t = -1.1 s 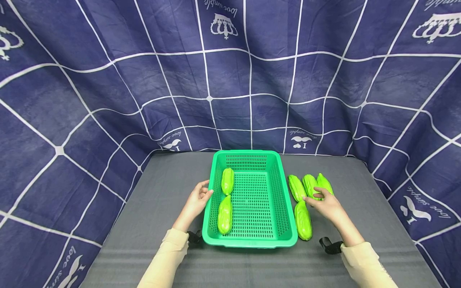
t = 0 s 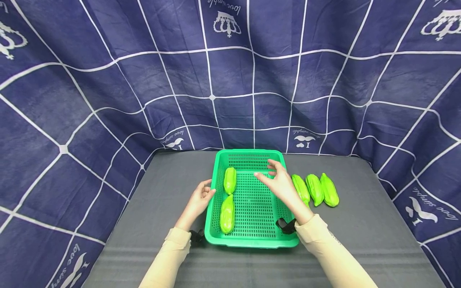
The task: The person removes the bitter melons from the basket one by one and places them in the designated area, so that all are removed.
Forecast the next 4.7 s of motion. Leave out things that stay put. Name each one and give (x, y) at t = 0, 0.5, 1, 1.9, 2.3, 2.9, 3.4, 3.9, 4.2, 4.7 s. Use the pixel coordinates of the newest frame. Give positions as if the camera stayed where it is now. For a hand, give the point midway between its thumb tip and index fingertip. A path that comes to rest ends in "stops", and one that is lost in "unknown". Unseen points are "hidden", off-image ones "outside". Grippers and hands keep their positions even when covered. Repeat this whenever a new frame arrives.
green bitter melon: (228, 216) (228, 216) (228, 216) (228, 217) (230, 216) (249, 190) (278, 177) (307, 178) (317, 187) (325, 201)
right hand: (261, 167) (235, 178) (227, 193) (222, 212) (223, 212) (245, 181) (277, 167) (308, 169) (319, 178) (327, 193)

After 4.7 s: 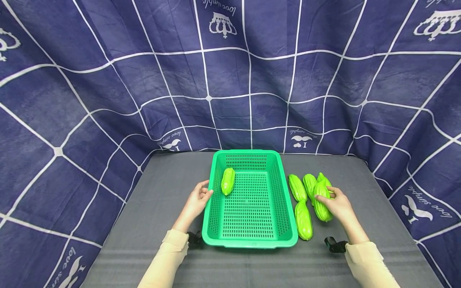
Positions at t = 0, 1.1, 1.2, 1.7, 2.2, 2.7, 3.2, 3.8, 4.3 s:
green bitter melon: (322, 201) (321, 223) stops
right hand: (324, 193) (321, 214) (321, 215) (320, 215) (321, 213) (324, 201) (319, 185) (287, 167) (259, 165)

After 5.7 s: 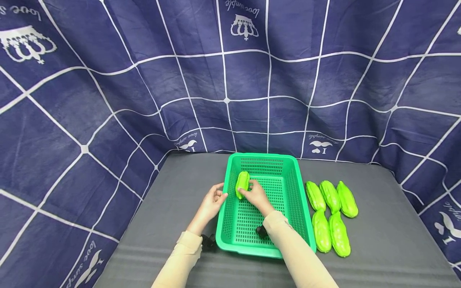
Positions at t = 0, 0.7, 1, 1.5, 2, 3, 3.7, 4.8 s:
green bitter melon: (242, 185) (242, 184) (242, 184) (246, 181) (260, 175) (323, 176) (362, 207) (358, 236)
right hand: (242, 186) (241, 187) (242, 187) (247, 185) (263, 179) (327, 180) (368, 214) (364, 243)

